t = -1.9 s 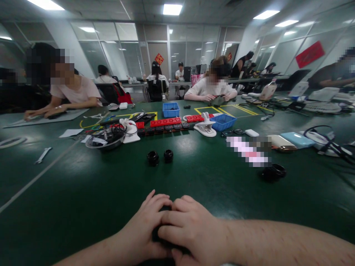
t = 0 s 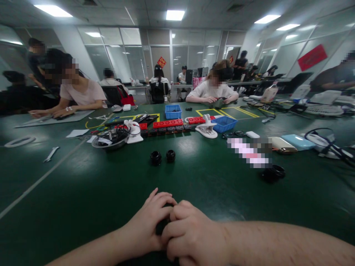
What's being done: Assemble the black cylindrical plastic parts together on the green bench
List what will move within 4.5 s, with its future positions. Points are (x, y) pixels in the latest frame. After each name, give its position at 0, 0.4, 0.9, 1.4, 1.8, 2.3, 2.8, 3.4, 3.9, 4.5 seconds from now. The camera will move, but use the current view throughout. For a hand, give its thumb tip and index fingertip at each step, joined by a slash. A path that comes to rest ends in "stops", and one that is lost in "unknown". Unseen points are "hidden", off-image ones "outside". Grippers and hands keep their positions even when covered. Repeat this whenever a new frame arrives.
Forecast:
black plastic cap nut: (165, 223) (165, 233) (176, 226) (178, 223) (178, 223) (180, 218) (181, 218) (180, 215) (178, 221) (183, 216)
black threaded plastic body: (160, 228) (161, 230) (176, 237) (183, 227) (187, 222) (188, 219) stops
left hand: (172, 245)/(179, 220) (174, 240)/(181, 217) (170, 239)/(177, 194) (172, 239)/(192, 221) (178, 241)/(185, 220) (193, 226)/(172, 215) (171, 226)/(190, 230) (191, 222)/(174, 208) (173, 227)/(193, 230) (186, 228)/(174, 214)
right hand: (174, 260)/(173, 259) outside/(164, 265) (184, 232)/(172, 194) (183, 247)/(174, 220) (182, 247)/(176, 221) (180, 243)/(174, 216) (179, 242)/(176, 217) (176, 237)/(177, 216) (178, 241)/(173, 214) (177, 239)/(180, 217)

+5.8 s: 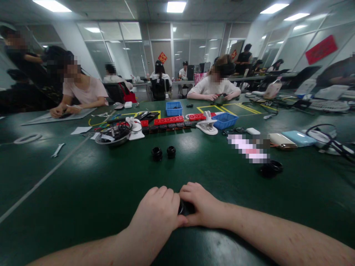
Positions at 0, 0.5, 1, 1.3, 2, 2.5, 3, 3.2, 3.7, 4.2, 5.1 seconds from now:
black plastic cap nut: (182, 207) (181, 210) (180, 209) (180, 207) (177, 213) (180, 209) (178, 206) (180, 207) (181, 212) stops
left hand: (181, 218)/(173, 206) (175, 209)/(196, 205) (178, 221)/(187, 204) (187, 219)/(176, 203) (170, 219)/(192, 217) (181, 223)/(185, 206) (196, 217)/(179, 198) (183, 203)/(190, 195) (175, 215)/(192, 217) (179, 216)/(184, 207) (181, 208)/(186, 208)

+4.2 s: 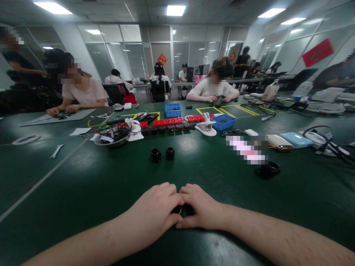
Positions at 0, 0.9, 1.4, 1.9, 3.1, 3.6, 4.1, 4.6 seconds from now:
left hand: (178, 217)/(183, 209) (180, 209)/(185, 209) (172, 220)/(186, 218) (188, 215)/(176, 203) (185, 220)/(174, 205) (185, 221)/(186, 198) (173, 218)/(191, 218) (180, 220)/(177, 206)

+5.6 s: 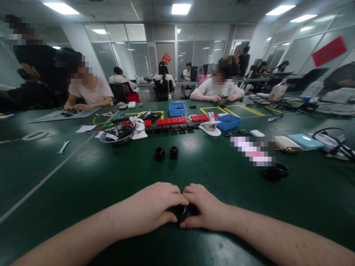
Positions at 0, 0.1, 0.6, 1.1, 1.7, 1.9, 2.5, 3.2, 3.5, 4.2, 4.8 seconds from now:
left hand: (175, 220)/(191, 210) (178, 221)/(190, 208) (188, 219)/(175, 205) (179, 215)/(192, 212) (179, 220)/(189, 215) (181, 220)/(186, 210) (189, 214)/(195, 208) (181, 222)/(184, 206) (188, 219)/(175, 205) (178, 215)/(192, 214) (183, 217)/(182, 207)

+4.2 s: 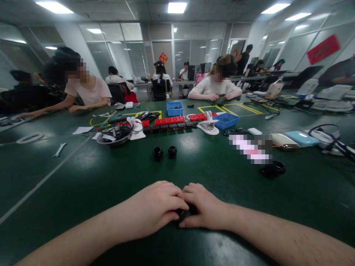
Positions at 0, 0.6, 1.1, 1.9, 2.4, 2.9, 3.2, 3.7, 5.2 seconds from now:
black plastic cap nut: (181, 212) (182, 209) (180, 207) (180, 210) (182, 208) (178, 208) (179, 211) (190, 191) (193, 200)
black threaded plastic body: (189, 211) (189, 211) (190, 210) (189, 212) (189, 210) (180, 216) (175, 218) (175, 206) (171, 200)
left hand: (177, 215)/(191, 213) (182, 217)/(181, 206) (193, 214)/(181, 201) (180, 225)/(188, 206) (192, 217)/(177, 200) (166, 228)/(170, 184) (181, 235)/(182, 191) (182, 218)/(178, 199) (178, 212)/(176, 197)
right hand: (180, 230)/(179, 210) (180, 231)/(179, 209) (179, 229)/(178, 206) (179, 231)/(177, 209) (180, 228)/(181, 208) (180, 223)/(176, 190) (174, 238)/(171, 198) (187, 204)/(185, 183) (197, 213)/(185, 199)

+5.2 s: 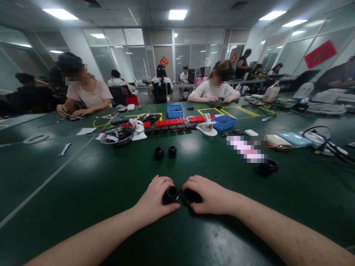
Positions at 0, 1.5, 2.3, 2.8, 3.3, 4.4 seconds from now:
black threaded plastic body: (171, 195) (172, 195) (171, 195) (178, 171) (215, 164) hidden
left hand: (178, 205)/(176, 192) (177, 217)/(173, 177) (178, 218)/(170, 176) (179, 217)/(170, 176) unknown
right hand: (194, 206)/(183, 194) (182, 197)/(179, 176) (171, 209)/(168, 188) (176, 177)/(177, 168) (212, 168)/(213, 160) unknown

